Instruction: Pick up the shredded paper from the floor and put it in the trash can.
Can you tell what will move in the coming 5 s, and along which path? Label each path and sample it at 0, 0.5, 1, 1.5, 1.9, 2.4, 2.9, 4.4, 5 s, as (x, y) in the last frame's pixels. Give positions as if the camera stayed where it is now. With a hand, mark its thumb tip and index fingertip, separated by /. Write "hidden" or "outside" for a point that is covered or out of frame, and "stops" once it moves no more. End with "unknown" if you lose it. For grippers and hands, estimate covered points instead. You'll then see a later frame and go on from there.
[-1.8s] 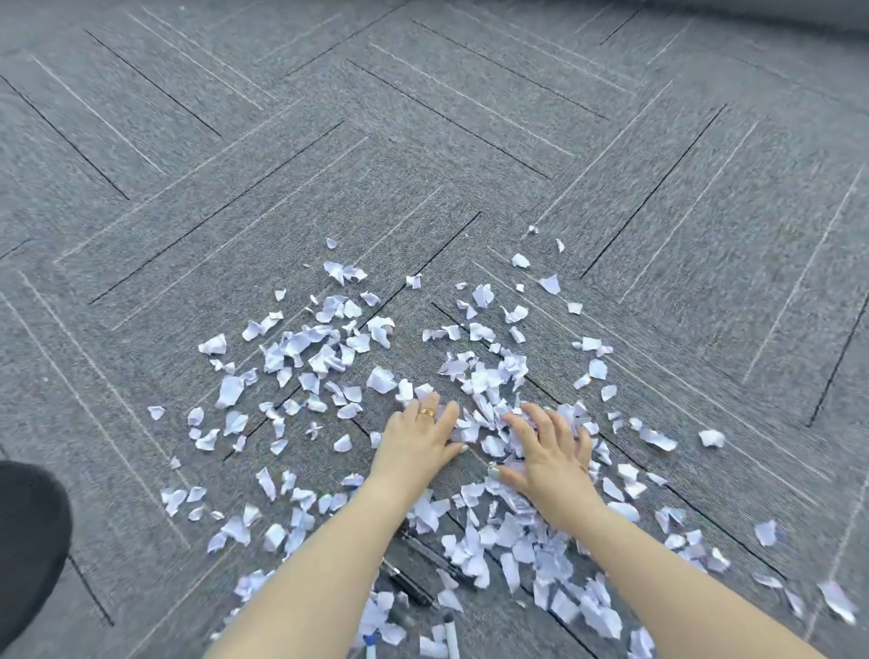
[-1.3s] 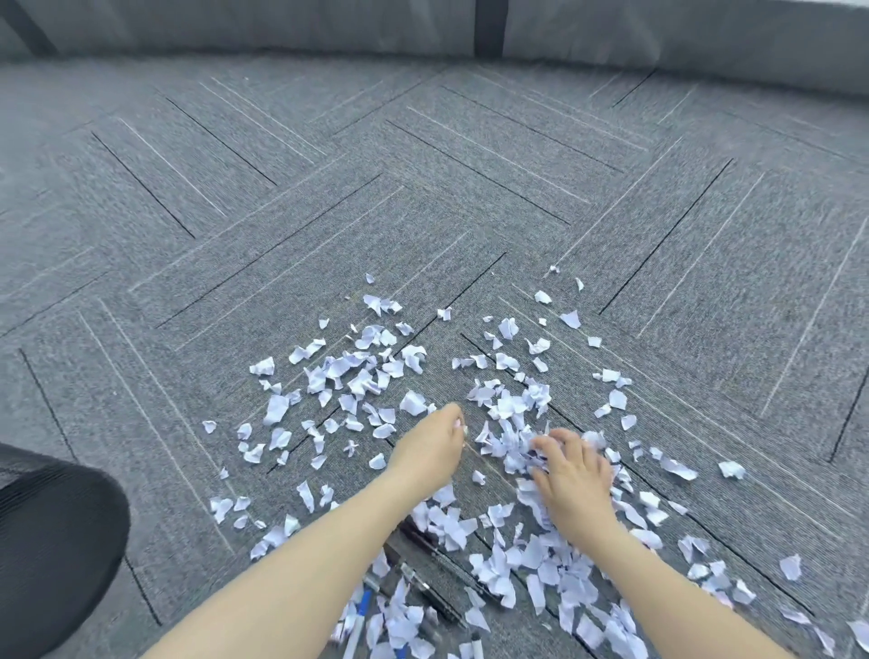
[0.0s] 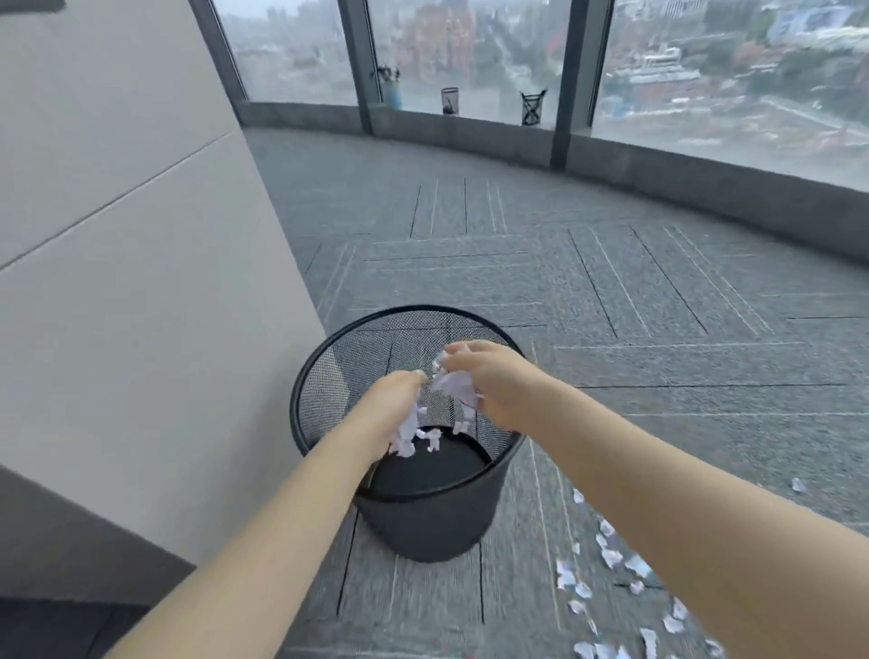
black mesh trash can: (411, 432) (411, 432) (438, 407) (518, 402) (527, 402) stops
handful of white paper scraps: (407, 429) (415, 469) hidden hidden hidden hidden hidden hidden hidden
handful of white paper scraps: (456, 383) (444, 476) hidden hidden hidden hidden hidden hidden hidden
handful of white paper scraps: hidden hidden hidden hidden hidden (730, 555) (749, 558) outside (777, 465)
left hand: (424, 373)/(428, 379) (430, 387)/(440, 380) (536, 435)/(537, 447) (578, 409)/(617, 397) (729, 562)/(764, 573) (673, 559)/(646, 512) (805, 615)/(773, 534) outside (783, 428)/(801, 451)
right hand: (439, 357)/(439, 352) (488, 352)/(473, 353) (632, 421)/(624, 401) (707, 517)/(692, 493) (755, 646)/(755, 620) outside outside outside outside

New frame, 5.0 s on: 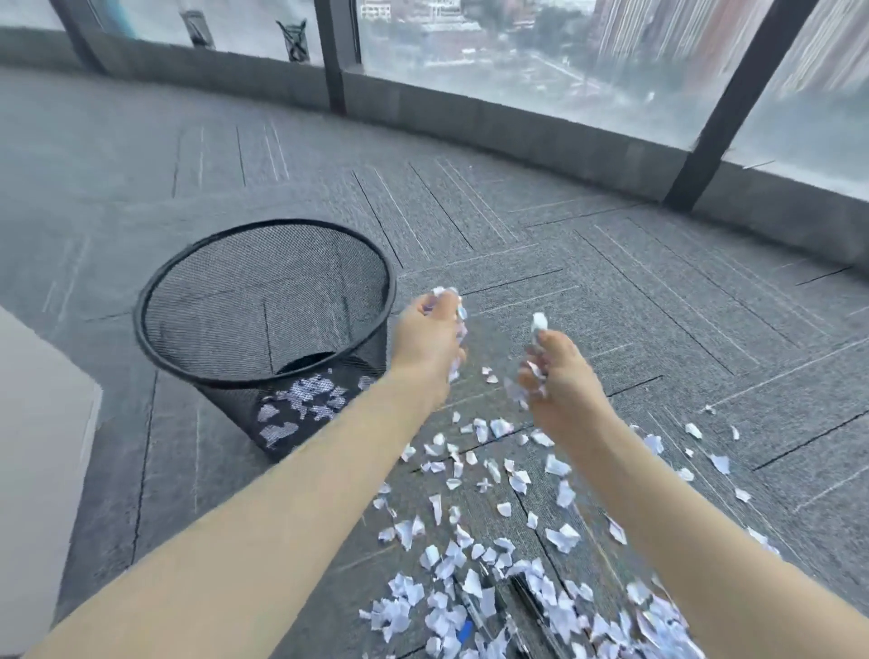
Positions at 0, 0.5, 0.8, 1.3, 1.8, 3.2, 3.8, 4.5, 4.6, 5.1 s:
handful of white paper scraps: (454, 323) (274, 331) (271, 373) hidden hidden hidden hidden hidden hidden hidden
handful of white paper scraps: (532, 364) (326, 271) (298, 408) hidden hidden hidden hidden hidden hidden hidden
handful of white paper scraps: hidden hidden hidden hidden hidden hidden (535, 384) (531, 394) (532, 401) (543, 419)
left hand: (453, 293)/(459, 306) (245, 280)/(257, 296) (240, 285)/(253, 296) (295, 262)/(307, 272) (296, 326)/(296, 282) (328, 266)/(357, 248) (488, 487)/(431, 429) stops
right hand: (529, 335)/(525, 340) (337, 250)/(318, 252) (359, 228)/(314, 251) (429, 318)/(410, 316) (550, 453)/(535, 446) (539, 497)/(524, 494) (545, 419)/(542, 409) (521, 367)/(519, 373) (508, 348)/(505, 351) (531, 379)/(534, 370)

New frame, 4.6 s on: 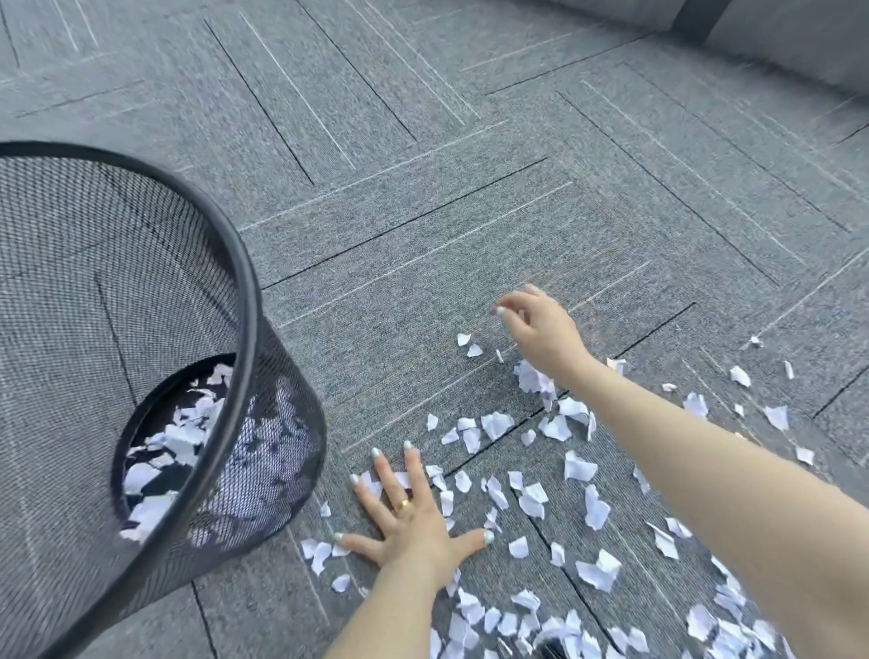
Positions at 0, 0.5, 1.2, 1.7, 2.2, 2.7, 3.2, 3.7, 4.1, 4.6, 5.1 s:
handful of white paper scraps: hidden (420, 507) (435, 564) (466, 592) (495, 547) (582, 415) outside (51, 506) hidden hidden hidden
handful of white paper scraps: (536, 382) (553, 402) (542, 507) (523, 548) (593, 530) (675, 436) (87, 283) (110, 483) hidden hidden hidden
left hand: (491, 532)/(403, 446) (491, 530)/(405, 444) (505, 579)/(459, 502) (515, 580)/(485, 553) (520, 528)/(512, 551) (623, 368)/(626, 430) outside outside outside outside outside
right hand: (495, 309)/(489, 310) (533, 352)/(533, 333) (505, 506)/(506, 445) (504, 542)/(516, 548) (583, 514)/(577, 538) (657, 393)/(688, 433) (53, 215)/outside (25, 329)/(40, 263) (56, 279)/(23, 284) (98, 369)/(16, 345) (374, 457)/(326, 440)

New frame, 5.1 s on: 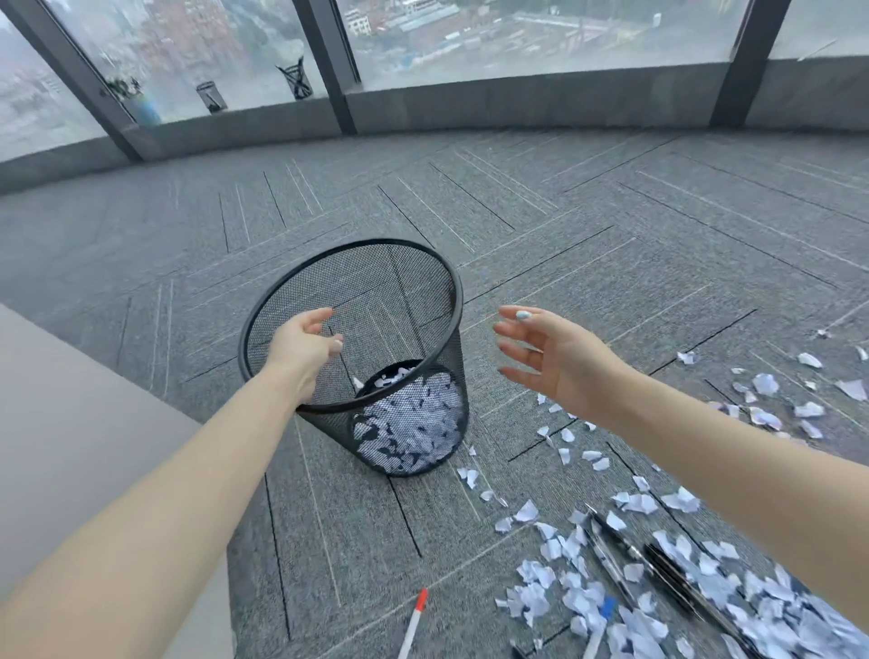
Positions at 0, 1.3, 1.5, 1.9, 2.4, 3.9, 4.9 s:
handful of white paper scraps: (532, 591) (558, 550) (562, 555) (564, 544) (607, 528) (330, 344) (375, 385)
handful of white paper scraps: hidden (834, 595) outside outside (804, 609) (405, 310) (390, 382)
left hand: (335, 355)/(330, 310) (596, 566)/(572, 529) (592, 553)/(575, 547) (588, 533)/(577, 544) (628, 518)/(631, 540) (318, 325)/(340, 313) (350, 304)/(351, 314)
right hand: (514, 320)/(496, 313) (717, 635)/(698, 595) (834, 644)/(804, 598) (800, 634)/(805, 552) (769, 596)/(760, 568) (395, 258)/(404, 270) (402, 282)/(389, 303)

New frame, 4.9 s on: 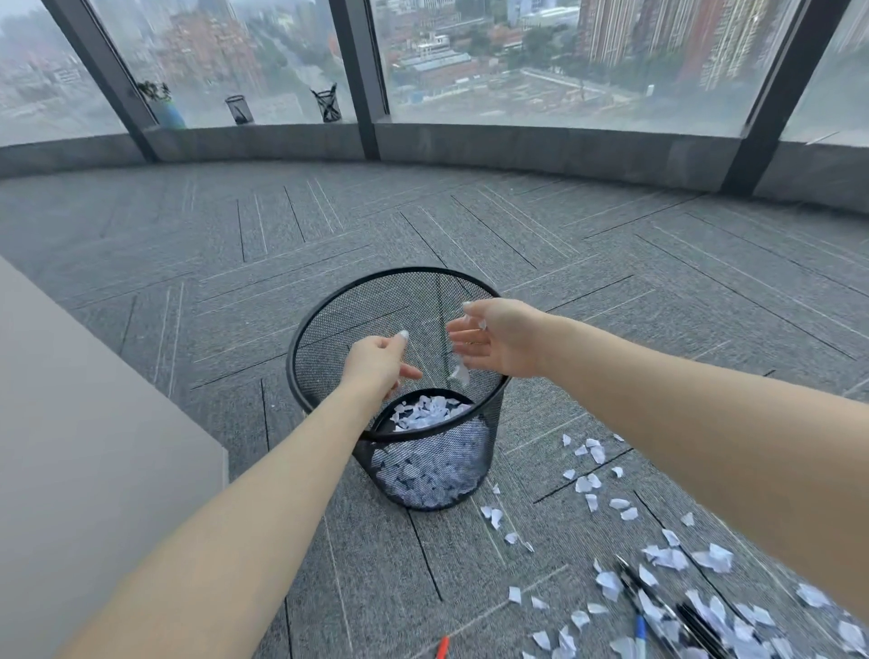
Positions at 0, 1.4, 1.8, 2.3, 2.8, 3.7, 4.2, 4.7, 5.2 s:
handful of white paper scraps: hidden hidden (595, 479) (580, 527) (586, 581) (763, 658) (811, 627) (599, 402) (385, 366)
handful of white paper scraps: hidden hidden hidden hidden outside outside outside (705, 364) (457, 322)
left hand: (403, 330)/(398, 339) (545, 515)/(520, 475) (610, 513)/(610, 479) (602, 522)/(610, 498) (621, 598)/(598, 572) outside/(837, 652) (833, 619)/(820, 632) (604, 352)/(615, 361) (386, 343)/(397, 326)
right hand: (462, 314)/(445, 333) (674, 565)/(661, 562) (660, 574)/(647, 573) (727, 572)/(726, 545) (764, 613)/(795, 584) outside outside (660, 354)/(694, 368) (438, 290)/(432, 309)

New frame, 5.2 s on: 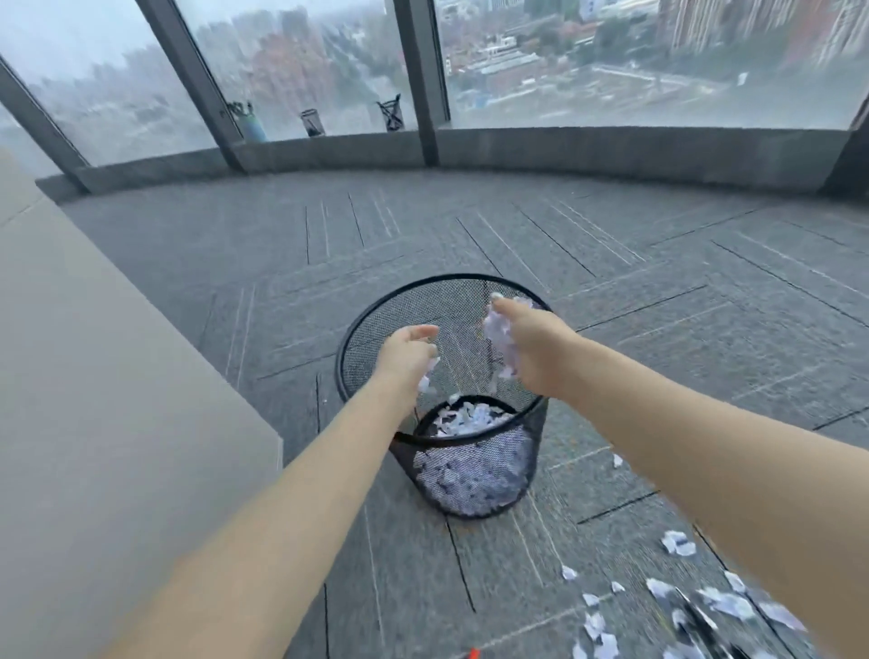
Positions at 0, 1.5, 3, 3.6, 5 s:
handful of white paper scraps: (428, 372) (454, 474) hidden hidden hidden
handful of white paper scraps: (500, 333) (472, 471) hidden hidden hidden
left hand: (430, 350)/(441, 333) (484, 372)/(502, 332) outside/(843, 561) outside/(838, 579) outside/(837, 573)
right hand: (483, 299)/(476, 318) (558, 261)/(502, 294) outside outside outside

